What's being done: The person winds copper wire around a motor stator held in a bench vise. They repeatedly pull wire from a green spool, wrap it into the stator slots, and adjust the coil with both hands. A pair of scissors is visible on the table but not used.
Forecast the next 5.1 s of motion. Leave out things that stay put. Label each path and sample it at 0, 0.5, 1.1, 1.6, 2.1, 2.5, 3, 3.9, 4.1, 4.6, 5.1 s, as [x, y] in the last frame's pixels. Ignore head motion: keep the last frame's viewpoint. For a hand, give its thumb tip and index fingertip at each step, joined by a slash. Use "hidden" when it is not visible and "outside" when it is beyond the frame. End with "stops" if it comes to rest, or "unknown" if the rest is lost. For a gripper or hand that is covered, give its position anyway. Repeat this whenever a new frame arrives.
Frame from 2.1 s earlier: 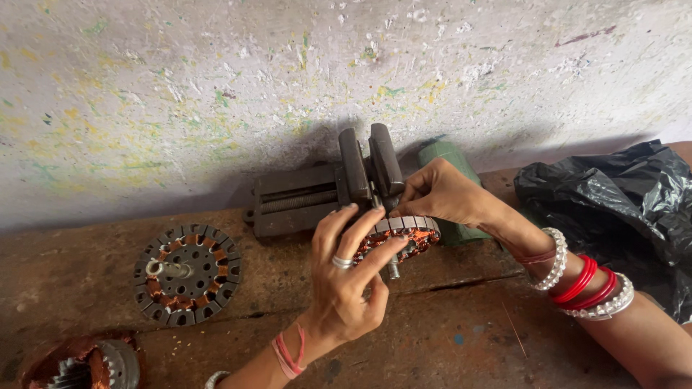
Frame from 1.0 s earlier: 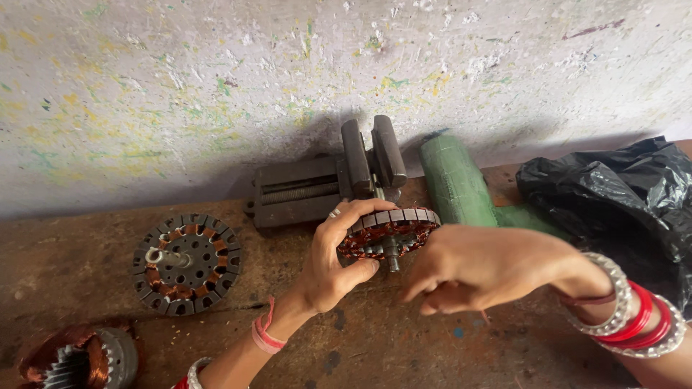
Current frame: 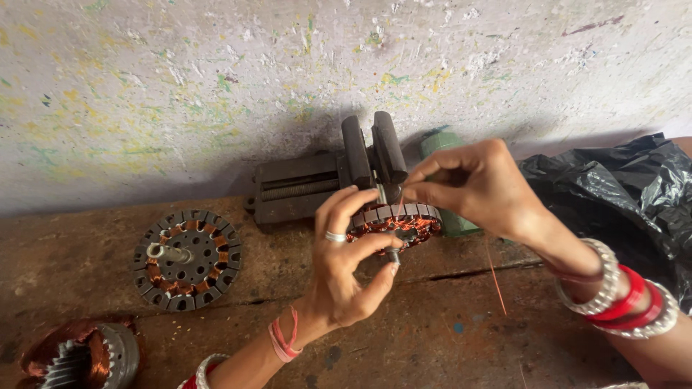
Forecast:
thin copper wire: [402, 194] [386, 197] [398, 198] [394, 205] [397, 196] [423, 217] [406, 292] [399, 193] [388, 199] [392, 202] [392, 203]
left hand: [389, 270]/[393, 248] [382, 281]/[400, 246] [383, 257]/[386, 227] [382, 258]/[402, 227] [372, 267]/[381, 183] [374, 262]/[382, 193] [368, 261]/[382, 195] [379, 280]/[395, 244] [378, 281]/[395, 241] [382, 264]/[379, 232] [381, 250]/[406, 220]
right hand: [417, 192]/[409, 184] [396, 190]/[395, 185] [403, 199]/[405, 198] [402, 205]/[400, 202] [408, 194]/[407, 194] [439, 219]/[429, 215] [419, 298]/[410, 300] [415, 193]/[410, 184] [397, 194]/[393, 186] [398, 200]/[398, 199] [397, 205]/[402, 207]

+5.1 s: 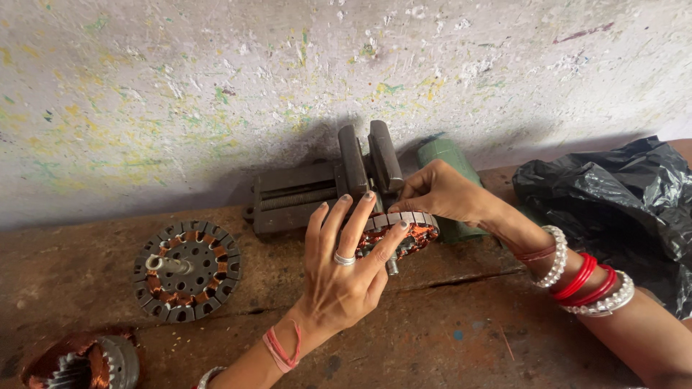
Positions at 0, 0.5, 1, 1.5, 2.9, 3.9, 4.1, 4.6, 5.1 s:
thin copper wire: [390, 210] [394, 207] [418, 200] [409, 278] [385, 201] [387, 201] [390, 205] [398, 201] [422, 243]
left hand: [380, 256]/[403, 227] [364, 266]/[389, 232] [374, 265]/[382, 197] [373, 264]/[384, 202] [377, 288]/[396, 246] [372, 256]/[400, 234] [370, 256]/[399, 236] [368, 274]/[371, 188] [368, 269]/[383, 210]
right hand: [395, 211]/[400, 213] [398, 210]/[394, 211] [424, 202]/[421, 203] [421, 291]/[405, 287] [394, 197]/[392, 191] [394, 199]/[397, 201] [397, 203]/[400, 203] [401, 200]/[402, 200] [444, 249]/[428, 244]

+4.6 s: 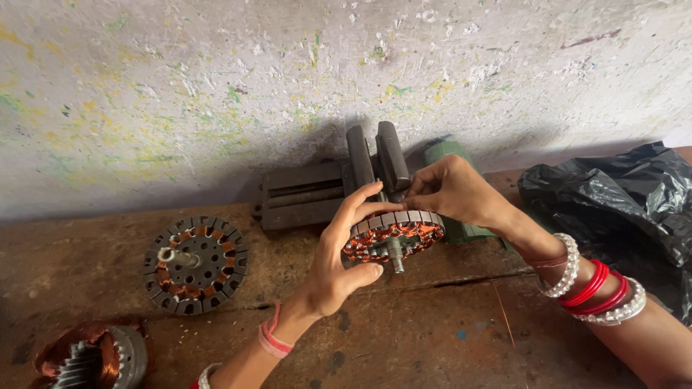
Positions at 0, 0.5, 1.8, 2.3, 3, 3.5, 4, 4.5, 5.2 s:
thin copper wire: [403, 203] [426, 245] [398, 208] [395, 206] [395, 208] [398, 207] [396, 208] [399, 212] [407, 205]
left hand: [373, 274]/[377, 190] [374, 270]/[389, 212] [385, 291]/[404, 248] [386, 294]/[407, 240] [382, 273]/[389, 251] [387, 287]/[396, 221] [390, 287]/[405, 258] [381, 285]/[379, 234] [368, 267]/[375, 218]
right hand: [406, 203]/[407, 203] [448, 251]/[432, 246] [414, 207]/[406, 198] [402, 202]/[402, 202] [402, 206]/[403, 207] [405, 208]/[407, 210] [404, 208]/[405, 211] [401, 213]/[401, 217] [412, 204]/[408, 208]

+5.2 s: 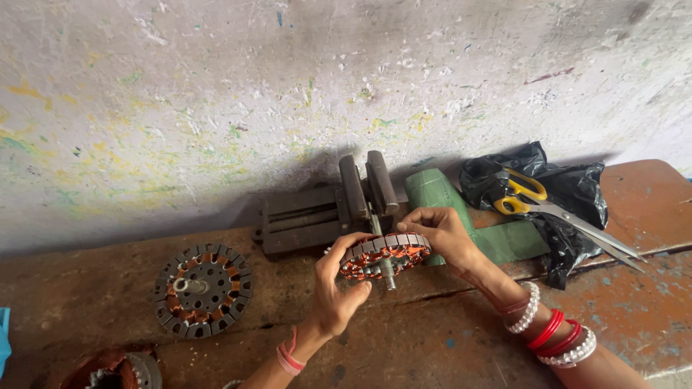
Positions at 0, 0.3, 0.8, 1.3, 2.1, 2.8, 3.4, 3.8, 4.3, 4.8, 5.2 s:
thin copper wire: [399, 226] [403, 228] [412, 224] [411, 253] [420, 257] [400, 283] [389, 300] [393, 296] [483, 259] [383, 206] [400, 229]
left hand: [367, 286]/[372, 242] [365, 262]/[374, 230] [385, 268]/[389, 220] [391, 272]/[388, 236] [380, 277]/[389, 240] [378, 276]/[387, 237] [376, 267]/[403, 252] [398, 280]/[392, 267] [395, 279]/[389, 273] [403, 288]/[399, 277] [400, 289]/[399, 273]
right hand: [403, 225]/[400, 228] [409, 228]/[405, 231] [421, 225]/[423, 225] [419, 253]/[420, 252] [427, 257]/[431, 262] [404, 282]/[412, 287] [393, 301]/[404, 303] [403, 303]/[404, 301] [497, 268]/[494, 260] [387, 201]/[394, 196] [404, 229]/[413, 226]

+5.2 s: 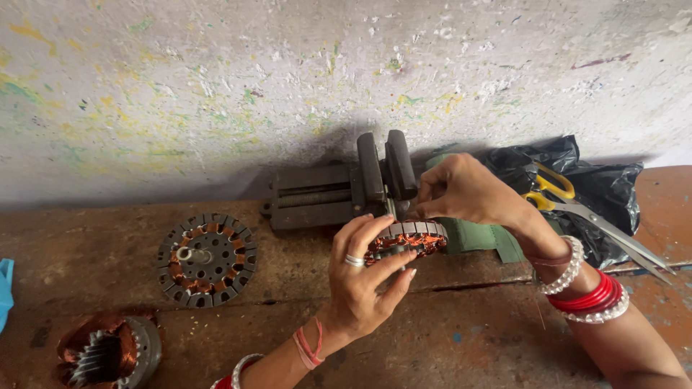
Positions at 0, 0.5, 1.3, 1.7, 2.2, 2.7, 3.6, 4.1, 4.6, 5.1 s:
thin copper wire: [412, 211] [412, 207] [439, 236] [409, 290] [419, 224] [402, 210] [406, 212] [408, 215] [422, 203] [433, 258]
left hand: [410, 272]/[409, 256] [399, 262]/[392, 244] [391, 265]/[392, 213] [388, 269]/[395, 222] [401, 279]/[410, 259] [399, 287]/[413, 249] [393, 262]/[414, 244] [385, 266]/[412, 243] [380, 276]/[398, 214] [378, 274]/[398, 221]
right hand: [416, 211]/[425, 208] [413, 210]/[426, 204] [450, 238]/[439, 236] [425, 302]/[424, 298] [432, 233]/[422, 231] [410, 210]/[407, 207] [409, 212]/[415, 214] [411, 219]/[412, 218] [426, 203]/[426, 204] [448, 253]/[431, 255]

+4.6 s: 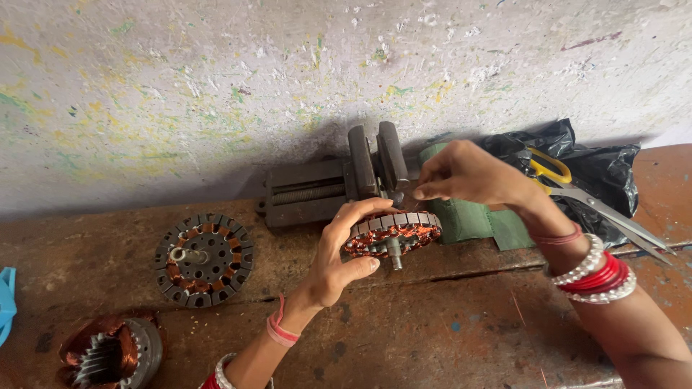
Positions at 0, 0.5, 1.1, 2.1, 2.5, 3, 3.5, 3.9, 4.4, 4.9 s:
thin copper wire: [415, 196] [425, 250] [420, 294] [394, 199] [395, 205] [403, 201] [420, 267] [393, 290] [401, 200] [393, 203]
left hand: [372, 270]/[389, 207] [370, 268]/[390, 214] [394, 267]/[405, 255] [380, 256]/[398, 237] [378, 253]/[398, 237] [375, 267]/[380, 195] [374, 270]/[389, 216] [382, 275]/[399, 221] [385, 279]/[401, 242] [388, 262]/[402, 238]
right hand: [418, 196]/[420, 197] [440, 245]/[424, 248] [436, 300]/[414, 291] [400, 196]/[404, 195] [403, 202]/[403, 202] [408, 203]/[412, 200] [430, 272]/[421, 273] [431, 306]/[419, 298] [412, 198]/[408, 192] [401, 201]/[404, 199]

